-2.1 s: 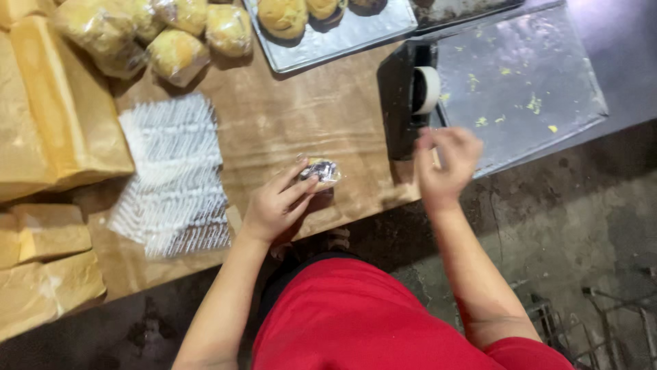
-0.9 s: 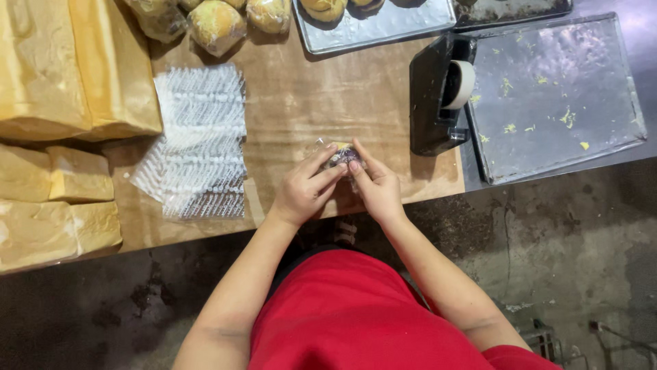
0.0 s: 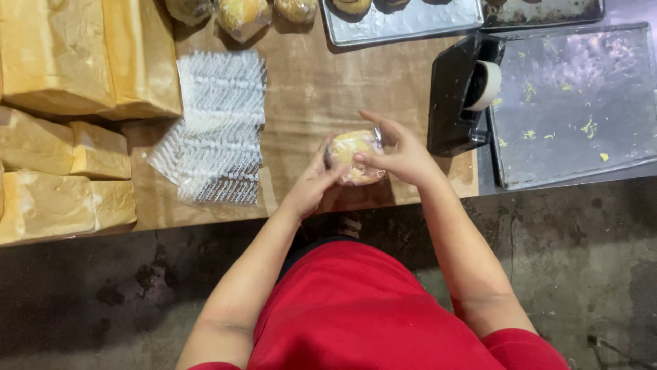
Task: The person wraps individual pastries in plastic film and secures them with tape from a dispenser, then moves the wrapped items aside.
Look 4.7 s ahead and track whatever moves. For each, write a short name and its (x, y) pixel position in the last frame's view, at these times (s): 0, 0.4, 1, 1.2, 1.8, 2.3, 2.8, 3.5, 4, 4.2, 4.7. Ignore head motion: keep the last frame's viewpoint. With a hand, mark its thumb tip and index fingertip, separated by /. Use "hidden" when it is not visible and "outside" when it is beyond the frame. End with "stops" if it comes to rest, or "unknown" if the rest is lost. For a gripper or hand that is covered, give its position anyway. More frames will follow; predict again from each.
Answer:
plastic-wrapped bun: (355, 157) (348, 170) (349, 161) (348, 156) (343, 161) (345, 160) (345, 159) (343, 163) (350, 168) stops
left hand: (339, 164)/(335, 134) (339, 182)/(340, 141) (341, 182)/(332, 146) (346, 173)/(320, 157) (343, 176)/(351, 152) (347, 178)/(329, 149) (339, 169)/(345, 158) (338, 157)/(344, 149) (342, 179)/(353, 165) stops
right hand: (357, 158)/(366, 108) (352, 163)/(354, 121) (384, 191)/(374, 166) (374, 174)/(386, 151) (354, 178)/(356, 156) (364, 170)/(362, 156) (356, 172)/(352, 159) (355, 170)/(354, 156) (484, 120)/(491, 125) (487, 110)/(484, 126) (401, 183)/(395, 191)

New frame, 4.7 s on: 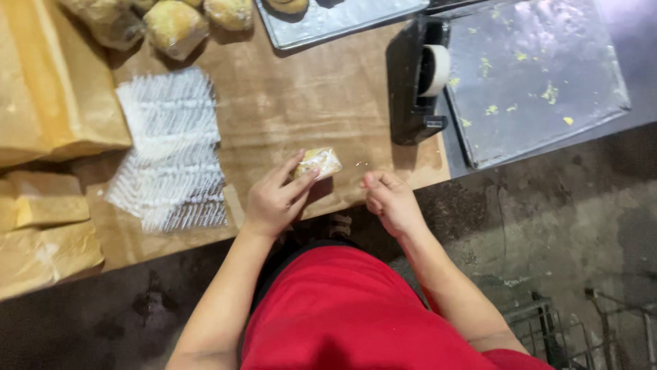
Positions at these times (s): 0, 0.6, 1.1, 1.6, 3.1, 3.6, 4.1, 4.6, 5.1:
plastic-wrapped bun: (318, 164) (319, 163) (285, 165) outside outside stops
silver tray of buns: (339, 14) (339, 14) (339, 14) (339, 14) outside outside (599, 67) (556, 78) (540, 67)
cheese-topped bun with purple filling: hidden hidden outside outside outside outside (649, 121) (562, 127) (532, 109)
left hand: (309, 181)/(317, 168) (307, 185)/(317, 165) (272, 166)/(265, 147) (185, 169)/(163, 144) (328, 9)/(330, 9) (356, 24)/(354, 25) (479, 99)/(487, 91) (474, 93)/(474, 89) (430, 144)/(453, 120)
right hand: (370, 176)/(365, 185) (325, 171)/(331, 137) (280, 144)/(279, 119) (158, 17)/outside outside (512, 33)/(510, 34) (597, 204)/(594, 202) (512, 184)/(506, 182) (451, 168)/(441, 143)

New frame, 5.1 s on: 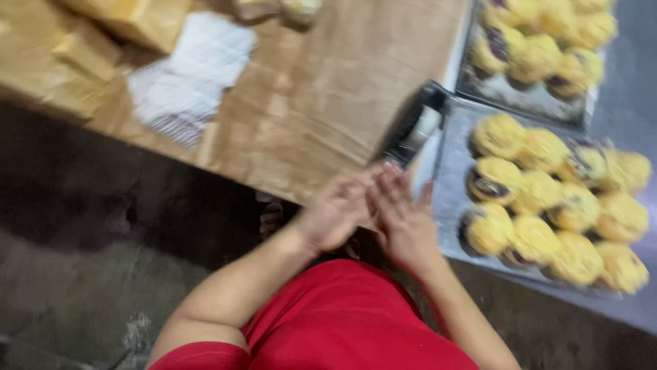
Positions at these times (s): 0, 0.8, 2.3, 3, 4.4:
cheese-topped bun with purple filling: (488, 228) (488, 228) (488, 228) (488, 228) (298, 123)
clear printed plastic sheet: hidden (191, 120) (269, 147) (306, 138) (297, 141)
left hand: (356, 177)/(392, 173) (178, 133)/(164, 93) (254, 200)/(270, 163) (281, 188)/(277, 172) (259, 189)/(271, 181)
right hand: (376, 219)/(374, 188) (212, 111)/(218, 110) (281, 136)/(288, 123) (442, 223)/(466, 220) (319, 165)/(329, 99)

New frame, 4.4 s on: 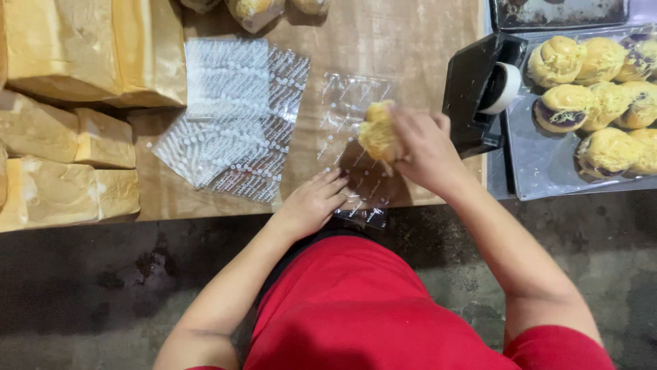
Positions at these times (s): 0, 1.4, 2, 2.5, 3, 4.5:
cheese-topped bun with purple filling: (381, 132) (369, 158) (370, 153) (367, 153) (373, 149) (370, 148)
clear printed plastic sheet: (354, 144) (356, 125) (373, 147) (369, 150) (376, 146) (373, 151)
left hand: (333, 206)/(343, 194) (358, 166)/(356, 137) (354, 178)/(369, 138) (359, 171)/(372, 142) (363, 174)/(369, 156) (360, 171)/(348, 150)
right hand: (394, 162)/(402, 93) (369, 154)/(364, 140) (374, 124)/(368, 119) (385, 186)/(379, 161) (505, 110)/(492, 125) (391, 177)/(398, 146)

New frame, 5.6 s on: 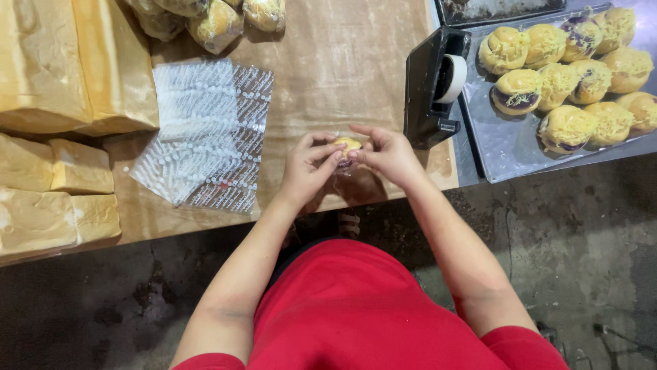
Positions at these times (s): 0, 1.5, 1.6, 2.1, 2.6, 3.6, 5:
cheese-topped bun with purple filling: (346, 152) (351, 153) (349, 154) (351, 154) (332, 145) (320, 171) (314, 169)
clear printed plastic sheet: (346, 156) (351, 153) (349, 154) (351, 154) (332, 147) (322, 173) (314, 168)
left hand: (338, 156)/(342, 144) (339, 170)/(350, 158) (338, 171)/(350, 159) (341, 173)/(351, 164) (335, 157)/(321, 123) (324, 186)/(310, 148) (308, 170)/(296, 141)
right hand: (354, 156)/(353, 129) (424, 149)/(421, 163) (395, 163)/(392, 179) (352, 154)/(366, 164) (337, 131)/(345, 124) (333, 136)/(328, 123) (323, 165)/(319, 151)

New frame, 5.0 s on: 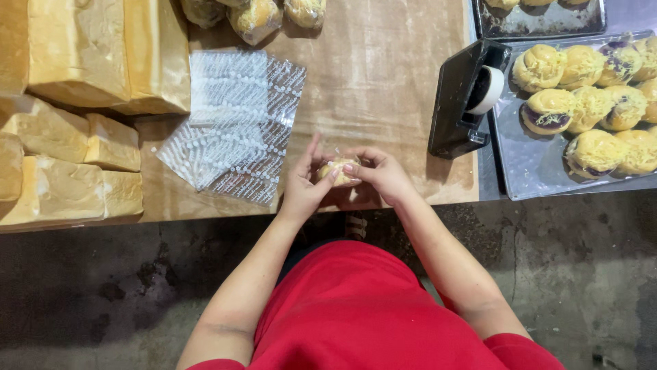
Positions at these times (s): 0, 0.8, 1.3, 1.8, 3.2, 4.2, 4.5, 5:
cheese-topped bun with purple filling: (340, 172) (344, 174) (349, 170) (348, 174) (330, 10) (328, 3) stops
clear printed plastic sheet: (340, 171) (344, 174) (349, 170) (348, 174) (330, 10) (328, 3) stops
clear printed plastic sheet: hidden hidden hidden hidden (253, 136) (249, 144) (262, 157) (293, 143)
left hand: (335, 173)/(327, 143) (337, 193)/(343, 174) (342, 188)/(347, 173) (345, 193)/(350, 179) (248, 194)/(233, 173) (200, 178)/(189, 160) (212, 181)/(203, 164) (261, 166)/(246, 137)
right hand: (349, 169)/(346, 155) (482, 135)/(491, 134) (478, 155)/(468, 169) (381, 181)/(370, 174) (330, 35)/outside (245, 166)/(248, 163) (307, 160)/(307, 158) (321, 186)/(324, 174)

